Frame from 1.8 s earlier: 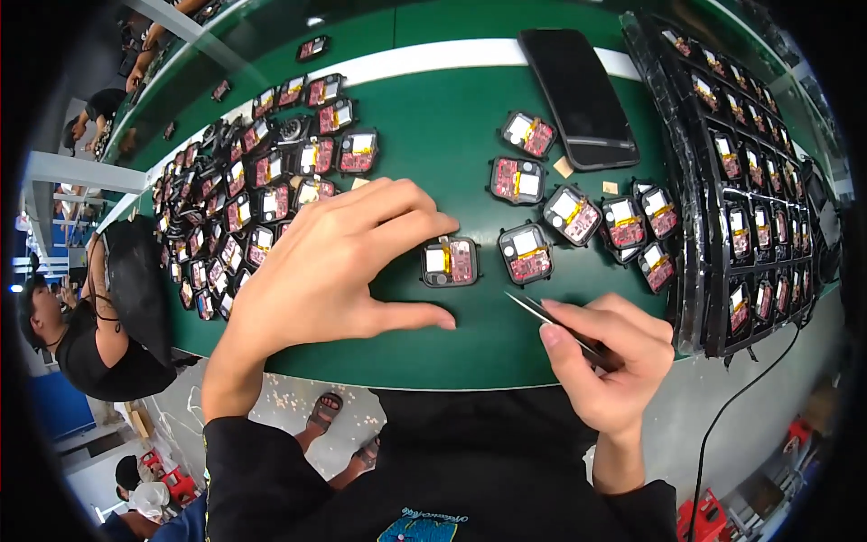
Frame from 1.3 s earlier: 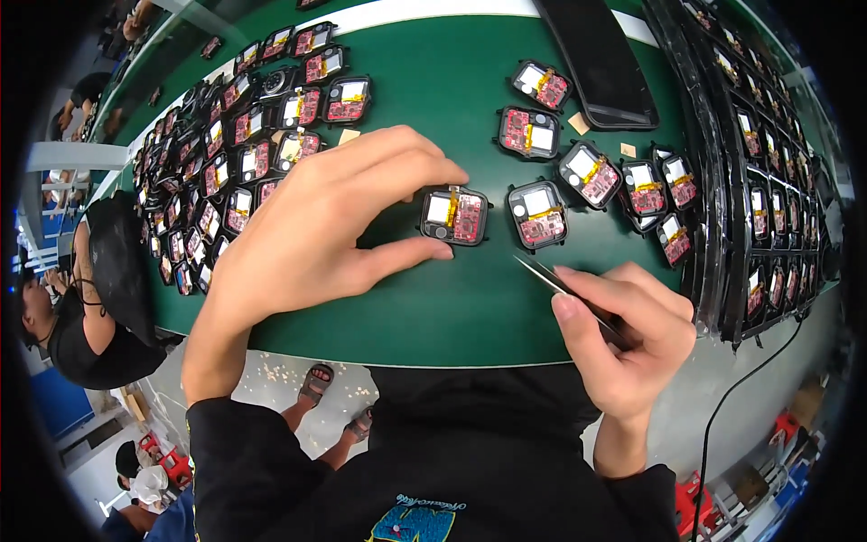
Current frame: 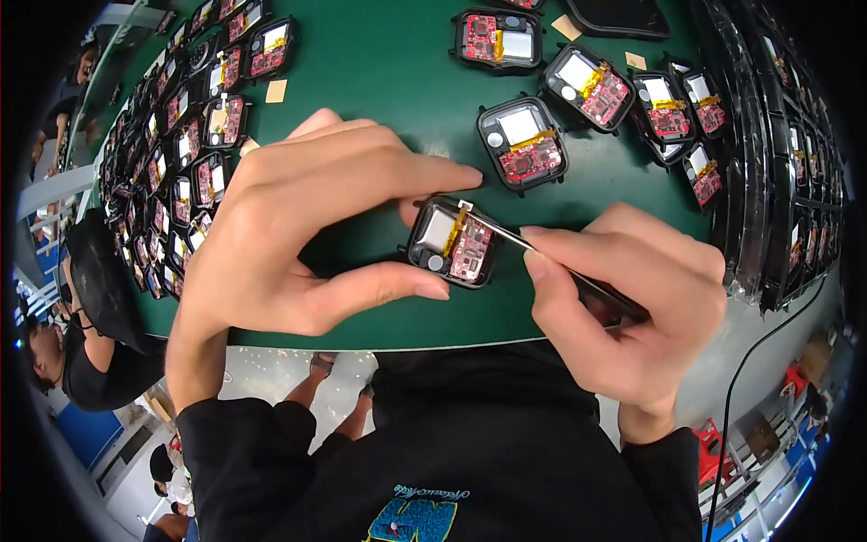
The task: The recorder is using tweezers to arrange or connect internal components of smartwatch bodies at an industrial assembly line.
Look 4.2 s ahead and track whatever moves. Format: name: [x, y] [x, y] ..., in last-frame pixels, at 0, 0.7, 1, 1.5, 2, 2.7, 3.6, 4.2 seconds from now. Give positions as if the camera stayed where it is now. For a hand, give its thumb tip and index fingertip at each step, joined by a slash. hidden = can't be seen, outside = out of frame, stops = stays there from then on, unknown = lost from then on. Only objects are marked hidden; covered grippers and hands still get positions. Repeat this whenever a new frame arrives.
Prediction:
metal tweezers: [553, 262] [546, 261] [545, 262] [545, 266] [543, 267] [514, 276] [518, 278] [543, 278]
open smartwatch body with red board: [452, 243] [442, 248] [443, 250] [441, 253] [441, 253] [442, 240] [448, 203] [592, 64]
left hand: [428, 316]/[446, 188] [416, 318]/[434, 195] [420, 321]/[436, 199] [423, 322]/[435, 206] [420, 320]/[431, 209] [406, 278]/[441, 193] [409, 208]/[454, 164] [557, 138]/[590, 40]
right hand: [548, 257]/[538, 231] [552, 256]/[534, 225] [547, 262]/[530, 231] [546, 263]/[528, 232] [543, 263]/[527, 236] [527, 282]/[521, 262] [522, 281]/[516, 258] [523, 290]/[521, 262]

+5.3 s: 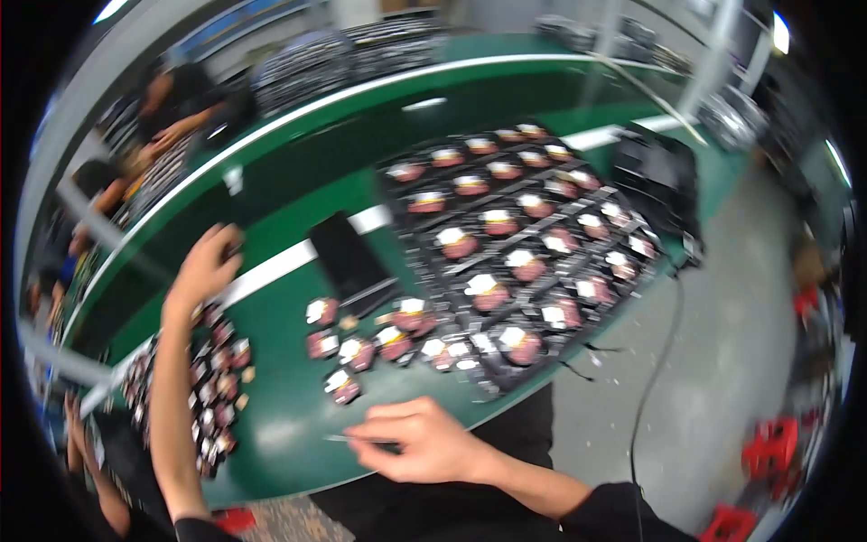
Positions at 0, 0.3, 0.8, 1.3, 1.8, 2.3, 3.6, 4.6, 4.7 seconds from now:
metal tweezers: [363, 440] [359, 441] [356, 445] [375, 440] [381, 441] [382, 432] [371, 422] stops
open smartwatch body with red board: hidden hidden hidden [214, 303] [314, 409] [310, 418] [326, 424] [324, 430] [323, 431]
black smartwatch body with round sensor: hidden hidden hidden [229, 295] [245, 327] stops
left hand: [234, 257]/[234, 244] [227, 263]/[227, 247] [214, 293]/[220, 272] [238, 309]/[236, 275] [318, 431]/[312, 391] [311, 442]/[306, 398] [331, 462]/[320, 401] [328, 471]/[321, 407] [328, 471]/[322, 408]
right hand: [360, 448]/[348, 435] [356, 446]/[348, 434] [355, 447]/[346, 435] [366, 443]/[357, 431] [374, 444]/[361, 431] [379, 435]/[366, 421] [371, 423]/[355, 414] stops

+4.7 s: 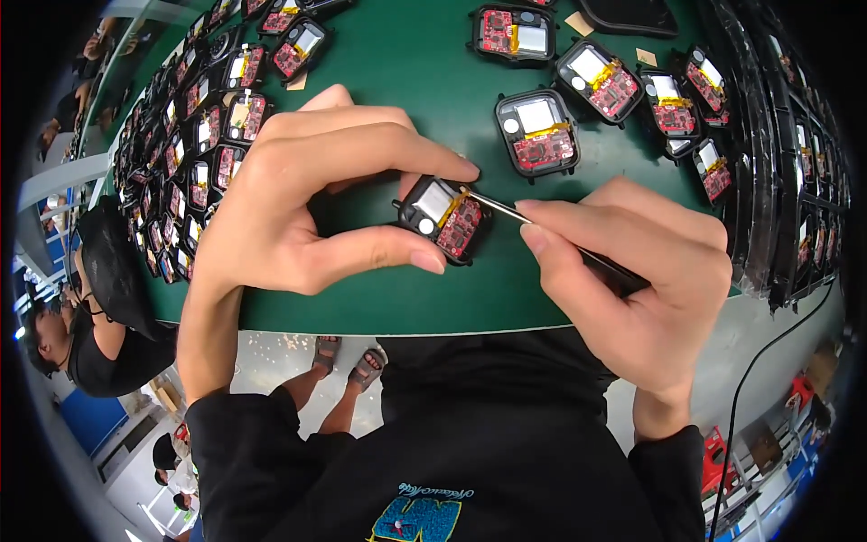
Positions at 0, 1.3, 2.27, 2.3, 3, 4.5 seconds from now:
metal tweezers: [555, 237] [565, 274] [557, 325] [550, 324] [552, 326] [564, 250]
open smartwatch body with red board: [443, 220] [443, 219] [612, 167] stops
open smartwatch body with red board: hidden hidden hidden hidden [411, 103] [465, 224]
left hand: [426, 306]/[448, 169] [430, 266]/[454, 179] outside outside [403, 164]/[455, 51] [440, 286]/[462, 168]
right hand: [547, 237]/[534, 207] [545, 269]/[547, 241] [532, 346]/[516, 336] [529, 341]/[513, 329] [539, 331]/[525, 312] [564, 248]/[557, 213]

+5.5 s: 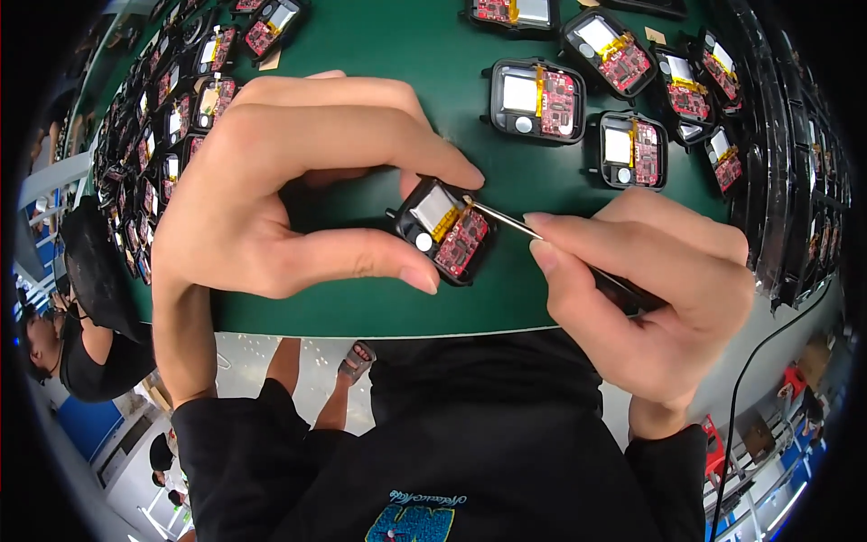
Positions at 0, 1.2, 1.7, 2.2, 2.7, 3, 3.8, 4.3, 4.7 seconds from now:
metal tweezers: [558, 248] [561, 253] [557, 248] [556, 249] [554, 253] [554, 251] [546, 252] [562, 265] [593, 210]
open smartwatch body with red board: [444, 230] [447, 227] [446, 228] [439, 233] [438, 239] [440, 240] [444, 237] [443, 220] [456, 193]
left hand: [402, 307]/[436, 172] [412, 305]/[433, 170] [404, 311]/[430, 168] [399, 321]/[428, 174] [398, 319]/[426, 177] [405, 318]/[440, 179] [414, 303]/[441, 193] [410, 284]/[448, 191] [440, 256]/[470, 177]
right hand: [562, 250]/[546, 211] [561, 252]/[555, 209] [557, 249]/[547, 214] [558, 253]/[546, 212] [559, 258]/[547, 223] [559, 254]/[544, 219] [551, 261]/[550, 231] [555, 252]/[548, 226] [579, 207]/[584, 175]

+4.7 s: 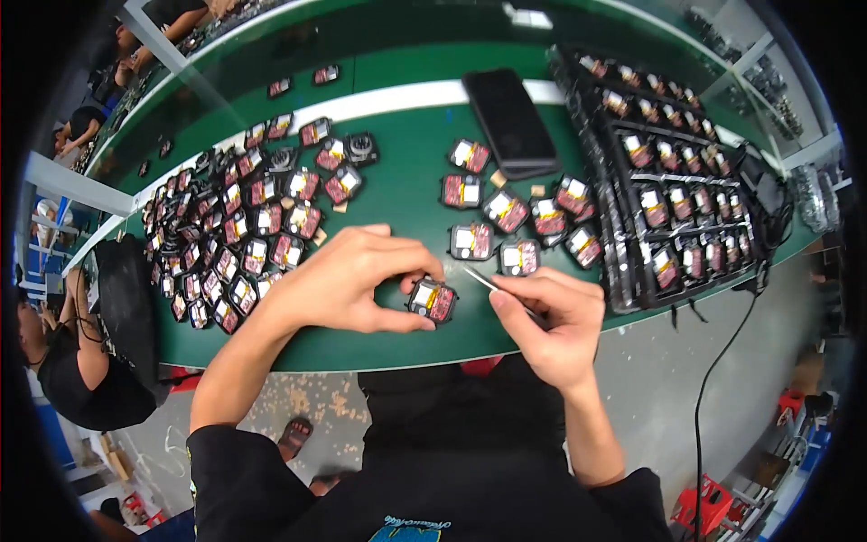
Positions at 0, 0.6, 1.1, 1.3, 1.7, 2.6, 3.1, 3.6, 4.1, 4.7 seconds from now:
metal tweezers: [504, 294] [533, 145] [521, 116] [511, 101] hidden [615, 257] [540, 345] [481, 308] [507, 310] [537, 301]
black smartphone: [511, 122] [502, 119] [505, 106] [501, 97] outside hidden hidden hidden hidden hidden
open smartwatch body with red board: [431, 299] [455, 281] [466, 273] [464, 272] [456, 280] [475, 250] stops
open smartwatch body with red board: [327, 75] [327, 75] [327, 75] [327, 75] [327, 75] [327, 75] [327, 75] [327, 75] [443, 210] [452, 235]
open smartwatch body with red board: [471, 243] [471, 243] [471, 243] [471, 243] [471, 243] [471, 243] [549, 234] [538, 204] stops
left hand: [424, 329]/[440, 283] [446, 313]/[459, 271] [454, 304]/[465, 261] [456, 303]/[465, 260] [450, 309]/[461, 267] [450, 306]/[463, 215] [549, 270]/[555, 133] [416, 77]/[407, 43] [428, 235]/[453, 188] [447, 281]/[463, 192]
right hand: [497, 294]/[497, 276] [508, 192]/[556, 159] [491, 149]/[543, 125] [491, 132]/[545, 114] outside/[747, 41] unknown

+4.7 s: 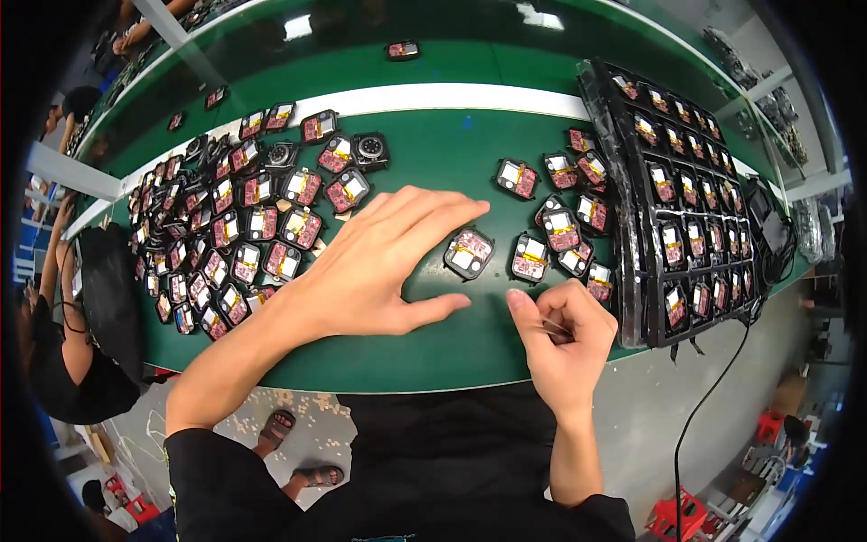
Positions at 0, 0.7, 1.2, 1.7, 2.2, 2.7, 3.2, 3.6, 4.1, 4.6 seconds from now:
metal tweezers: [549, 327] [533, 308] [526, 303] [526, 302] [519, 299] [525, 305] [525, 304] [523, 306] [524, 308] [519, 314]
open smartwatch body with red board: [467, 253] [469, 285] [466, 291] [466, 287] [464, 290] [460, 293] stops
left hand: [457, 300]/[485, 209] [452, 318]/[472, 258] [444, 329]/[458, 261] [447, 328]/[457, 256] [442, 329]/[455, 261] [440, 338]/[454, 263] [443, 334]/[458, 265] stops
right hand: [510, 297]/[538, 317] [524, 308]/[524, 289] [517, 305]/[518, 294] [518, 303]/[518, 283] [518, 302]/[517, 278] [519, 307]/[516, 289] [521, 308]/[517, 293] [519, 308]/[514, 292] [516, 309]/[511, 292] [512, 306]/[512, 296]

